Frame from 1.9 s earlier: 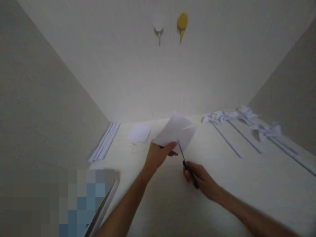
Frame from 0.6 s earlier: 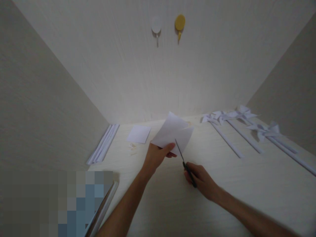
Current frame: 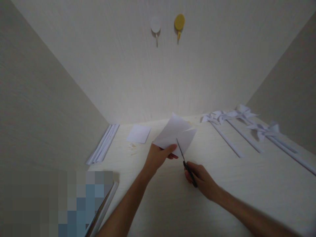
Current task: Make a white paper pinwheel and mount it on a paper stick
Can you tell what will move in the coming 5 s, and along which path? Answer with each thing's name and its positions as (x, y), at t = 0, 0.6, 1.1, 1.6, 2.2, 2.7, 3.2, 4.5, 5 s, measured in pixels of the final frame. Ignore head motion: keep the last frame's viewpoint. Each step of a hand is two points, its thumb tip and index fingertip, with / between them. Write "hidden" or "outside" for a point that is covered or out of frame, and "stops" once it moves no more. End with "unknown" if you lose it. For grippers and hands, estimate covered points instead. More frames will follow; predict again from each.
white paper square with corner slits: (174, 135) (173, 134) (171, 137) (158, 144) (158, 125) (166, 127) stops
black-handled scissors: (185, 163) (185, 162) (183, 163) (180, 169) (183, 162) stops
left hand: (176, 145)/(175, 144) (176, 145)/(174, 143) (165, 139)/(164, 137) (154, 143)/(150, 150) (163, 136)/(161, 133) (169, 138)/(167, 137) (169, 138)/(167, 136) (170, 138)/(167, 137) (170, 139)/(169, 139)
right hand: (184, 170)/(190, 178) (184, 169)/(190, 177) (183, 172)/(189, 179) (181, 181)/(191, 185) (183, 173)/(186, 179) stops

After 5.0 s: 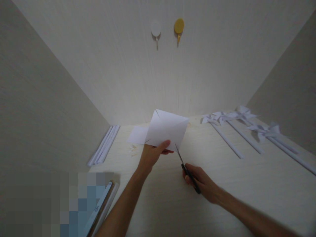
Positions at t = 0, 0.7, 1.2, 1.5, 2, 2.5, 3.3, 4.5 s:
white paper square with corner slits: (166, 130) (166, 130) (167, 130) (166, 129) (168, 131) (174, 135) stops
left hand: (170, 141)/(169, 140) (170, 141)/(169, 139) (170, 141)/(167, 138) (169, 141)/(167, 139) (172, 143)/(170, 142) (176, 147)/(175, 145) (176, 147)/(174, 145) (175, 147)/(172, 143)

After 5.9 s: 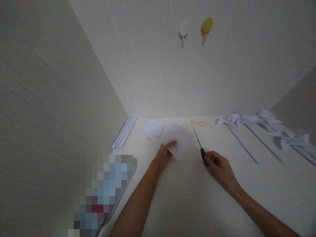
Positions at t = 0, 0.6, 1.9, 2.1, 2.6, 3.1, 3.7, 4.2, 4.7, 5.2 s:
white paper square with corner slits: (177, 140) (180, 142) (181, 147) (183, 150) (187, 150) (190, 149) (188, 144) (185, 142) (184, 141) (178, 142)
black-handled scissors: (201, 148) (208, 140) stops
left hand: (176, 141)/(174, 137) (179, 143)/(178, 137) (179, 148)/(175, 143) (182, 151)/(179, 147) (183, 151)/(182, 150) (174, 144)/(176, 148) (185, 151)/(184, 155) (178, 147)/(177, 145) unknown
right hand: (203, 156)/(204, 160) (213, 146)/(215, 148) (201, 153)/(192, 146) (194, 155)/(185, 151) (194, 150)/(190, 146) (195, 150)/(193, 148) (197, 150)/(195, 150) (191, 153)/(195, 159) (191, 152)/(193, 158) (186, 160)/(188, 156)

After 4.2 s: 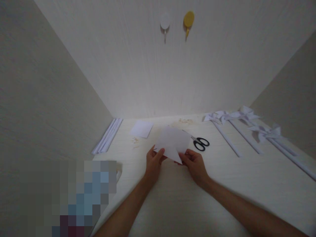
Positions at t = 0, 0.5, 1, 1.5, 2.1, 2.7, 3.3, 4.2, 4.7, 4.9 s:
white paper square with corner slits: (172, 143) (170, 142) (165, 143) (158, 140) (161, 142) (163, 141) (165, 142) stops
black-handled scissors: (196, 139) (196, 139) (196, 139) (194, 140) (201, 138) (193, 155) (187, 163) (190, 161) (193, 157) (192, 156)
right hand: (178, 154)/(182, 160) (178, 154)/(180, 159) (173, 161)/(175, 157) (203, 144)/(202, 143) (200, 147)/(202, 148) (176, 158)/(178, 155) (174, 161)/(174, 162) (175, 159)/(176, 159) (176, 158)/(178, 158) (176, 157)/(179, 158)

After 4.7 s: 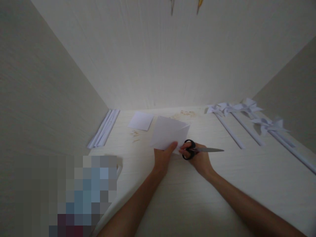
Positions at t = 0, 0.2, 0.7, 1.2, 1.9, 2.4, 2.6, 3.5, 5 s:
white paper square with corner slits: (170, 134) (170, 134) (170, 135) (168, 134) (168, 134) (161, 133) (159, 133) (161, 135) (161, 135)
black-handled scissors: (197, 150) (197, 149) (197, 146) (198, 145) (199, 143) (197, 156) (193, 165) (191, 171) (191, 170)
left hand: (176, 142)/(171, 135) (176, 141)/(170, 135) (176, 141)/(170, 135) (175, 140)/(168, 135) (177, 142)/(173, 138) (171, 139)/(167, 136) stops
right hand: (180, 151)/(182, 151) (180, 150)/(183, 151) (179, 148)/(183, 149) (181, 147)/(183, 148) (180, 146)/(183, 147) (190, 162)/(189, 165) (191, 172)/(196, 182) (185, 176)/(198, 187) (186, 177)/(197, 186)

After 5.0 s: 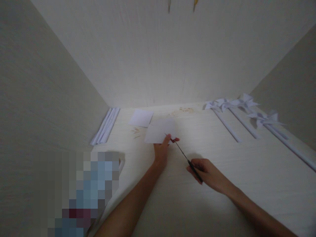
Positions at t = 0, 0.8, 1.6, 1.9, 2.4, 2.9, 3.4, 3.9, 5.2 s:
white paper square with corner slits: (160, 130) (181, 137) (188, 141) (187, 143) (181, 135) (181, 136) (181, 136) (184, 136) (185, 138)
black-handled scissors: (189, 161) (206, 146) (221, 138) (219, 138) (204, 145) (204, 149) (204, 149) stops
left hand: (171, 134)/(169, 133) (189, 148)/(184, 139) (186, 148)/(184, 146) (189, 151)/(184, 140) (182, 141)/(177, 134) (184, 141)/(180, 136) (185, 142)/(181, 136) (187, 144)/(182, 136) (190, 147)/(184, 138)
right hand: (185, 169)/(196, 176) (192, 153)/(197, 155) (205, 144)/(208, 142) (204, 144)/(207, 143) (189, 153)/(194, 154) (186, 159)/(192, 157) (186, 160)/(192, 157) (188, 157)/(195, 156) (189, 155)/(195, 155)

